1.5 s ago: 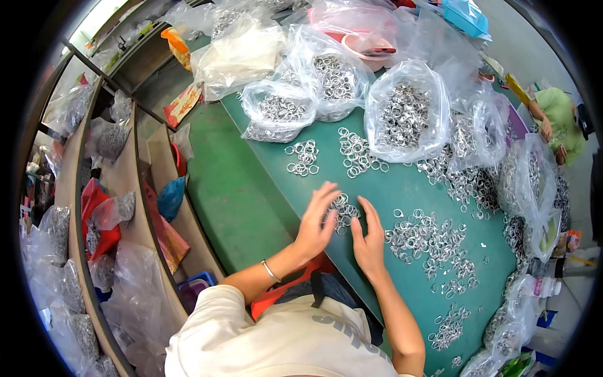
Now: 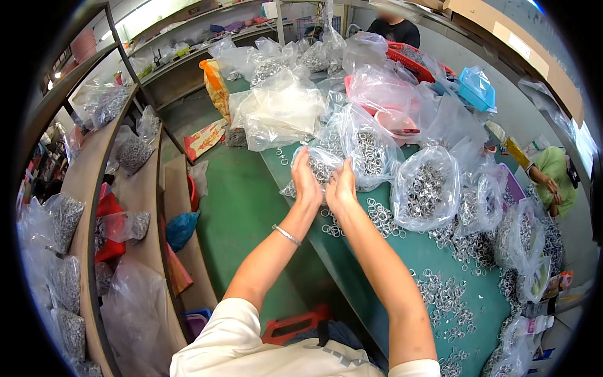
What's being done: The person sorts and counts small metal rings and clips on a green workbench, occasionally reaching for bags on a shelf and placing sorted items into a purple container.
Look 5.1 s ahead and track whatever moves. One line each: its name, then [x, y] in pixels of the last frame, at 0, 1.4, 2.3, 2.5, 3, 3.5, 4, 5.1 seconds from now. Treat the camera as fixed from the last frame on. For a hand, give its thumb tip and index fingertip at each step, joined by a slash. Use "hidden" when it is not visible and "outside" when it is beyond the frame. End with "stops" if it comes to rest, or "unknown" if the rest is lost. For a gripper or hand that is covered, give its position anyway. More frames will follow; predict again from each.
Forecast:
handful of silver rings: [331, 223] [316, 256] [495, 197] hidden hidden hidden hidden hidden
left hand: [304, 153]/[304, 145] [310, 249]/[310, 233] [499, 186]/[502, 188] [480, 203]/[475, 172] [477, 173]/[475, 158] [424, 307]/[444, 288] [419, 284]/[429, 280] [448, 329]/[467, 315]
right hand: [348, 155]/[332, 162] [306, 255]/[307, 240] [501, 193]/[491, 190] [491, 215]/[505, 204] [491, 208]/[491, 206] [431, 315]/[447, 297] [441, 334]/[446, 330] [500, 374]/[506, 372]

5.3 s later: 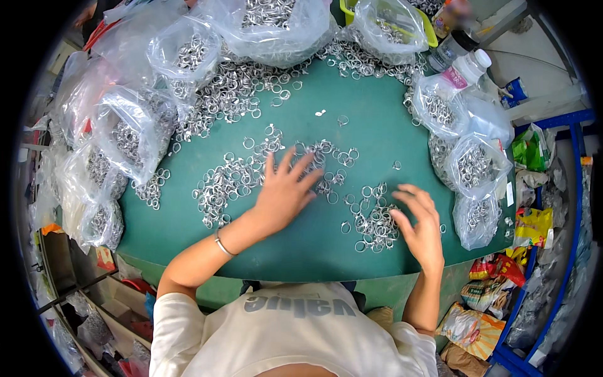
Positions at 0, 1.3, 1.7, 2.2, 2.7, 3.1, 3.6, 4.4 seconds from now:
large pile of silver rings: [250, 174] [261, 167] stops
small pile of silver rings: [374, 221] [370, 222] [376, 222] [386, 226] [390, 233] [388, 241] [394, 250] [394, 250]
single silver ring: hidden [290, 207] [191, 228] [198, 231] stops
left hand: [310, 196]/[318, 168] [282, 203]/[287, 194] [187, 234]/[185, 227] [362, 233]/[375, 207] [360, 245]/[373, 227] [371, 217]/[385, 205] [383, 212]/[392, 199] [386, 214]/[390, 207]
right hand: [394, 212]/[399, 195] [382, 218]/[379, 199] [408, 228]/[409, 205] [409, 232]/[410, 213] [407, 230]/[408, 220] [387, 218]/[394, 213] [391, 216]/[397, 206] [395, 224]/[397, 215]

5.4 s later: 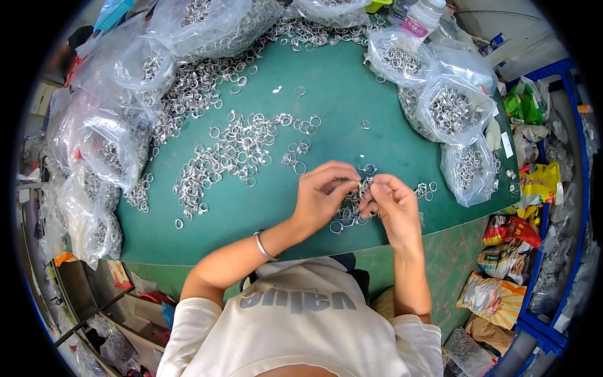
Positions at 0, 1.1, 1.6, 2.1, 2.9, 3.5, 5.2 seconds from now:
few silver rings: [364, 186] [363, 191] [360, 187] [360, 181] [359, 177] [368, 187] [337, 163]
left hand: [354, 193]/[358, 181] [351, 191]/[354, 187] [352, 185]/[352, 184] [350, 178]/[350, 177] [352, 177]/[353, 177] [342, 190]/[360, 186] [338, 167]/[332, 162]
right hand: [371, 187]/[369, 183] [369, 188]/[361, 180] [362, 194]/[364, 180] [371, 186]/[371, 178] [364, 185]/[354, 175] [378, 190]/[373, 188] [390, 181]/[389, 177]

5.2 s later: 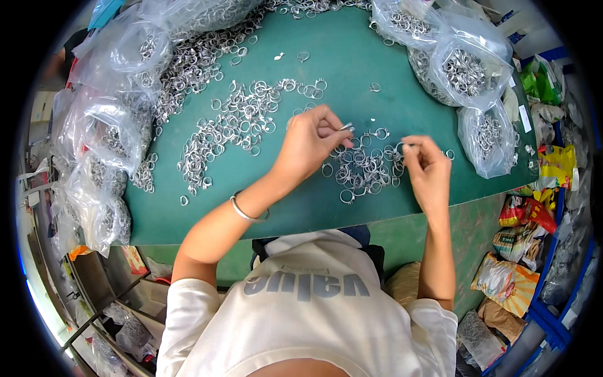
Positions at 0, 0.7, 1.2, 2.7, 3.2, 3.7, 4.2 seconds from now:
small pile of silver rings: [366, 170] [366, 170] [367, 157] [348, 163] [359, 168] [354, 168] [367, 162]
few silver rings: [346, 128] [341, 152] [370, 175] hidden [326, 158] hidden hidden
left hand: [347, 132]/[340, 127] [351, 162]/[351, 152] [367, 176]/[367, 174] [331, 162]/[333, 153] [322, 154]/[326, 157] [321, 164]/[322, 162] [326, 161]/[328, 155]
right hand: [404, 148]/[403, 143] [383, 166]/[389, 164] [389, 167]/[388, 154] [364, 150]/[366, 142] [391, 163]/[394, 157] [342, 165]/[341, 148] [418, 160]/[418, 150]

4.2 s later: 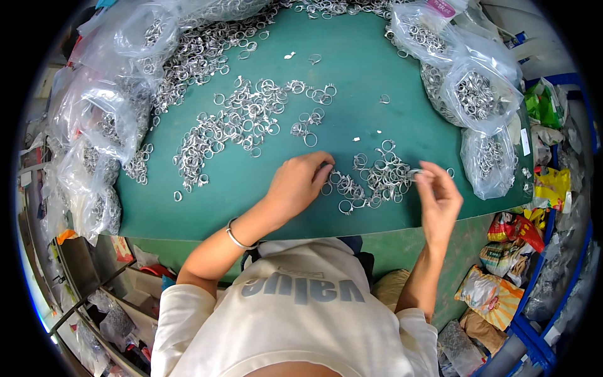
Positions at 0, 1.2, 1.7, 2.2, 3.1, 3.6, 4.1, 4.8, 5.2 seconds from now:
small pile of silver rings: [377, 179] [377, 179] [377, 179] [377, 179] [373, 176] [366, 176] [362, 179] [376, 174] [376, 174]
few silver rings: hidden [330, 172] [334, 186] [338, 201] hidden hidden hidden hidden [137, 275]
left hand: [328, 168]/[330, 162] [332, 180]/[334, 166] [340, 209]/[343, 201] [337, 201]/[338, 201] [333, 196]/[330, 168] [325, 184]/[329, 166] [333, 177]/[340, 163] [325, 165]/[328, 161] [143, 278]/[141, 274]
right hand: [419, 175]/[421, 166] [399, 169]/[400, 154] [365, 212]/[369, 203] [375, 206]/[380, 200] [390, 201]/[402, 185] [390, 178]/[394, 156] [382, 148]/[379, 144] [328, 171]/[330, 163] [243, 207]/[240, 196]

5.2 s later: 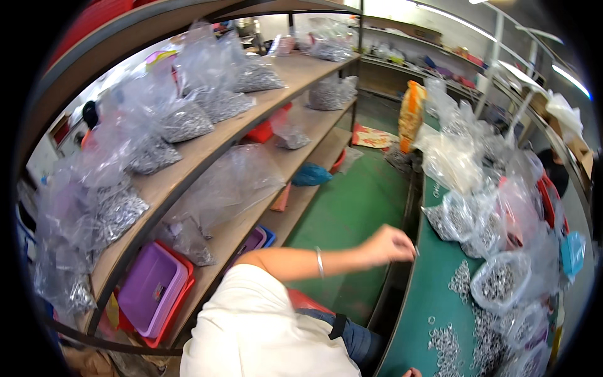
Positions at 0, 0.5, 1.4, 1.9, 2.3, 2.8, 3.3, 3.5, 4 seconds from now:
few silver rings: [416, 251] hidden hidden hidden [411, 376] outside hidden hidden hidden
left hand: [411, 257]/[413, 254] [245, 46]/[246, 44] [224, 44]/[223, 44] [359, 78]/[364, 79] [431, 363]/outside outside outside outside outside
right hand: [408, 371]/[414, 370] [407, 333]/[410, 331] [444, 370]/[448, 367] [428, 371]/[426, 372] outside outside outside unknown

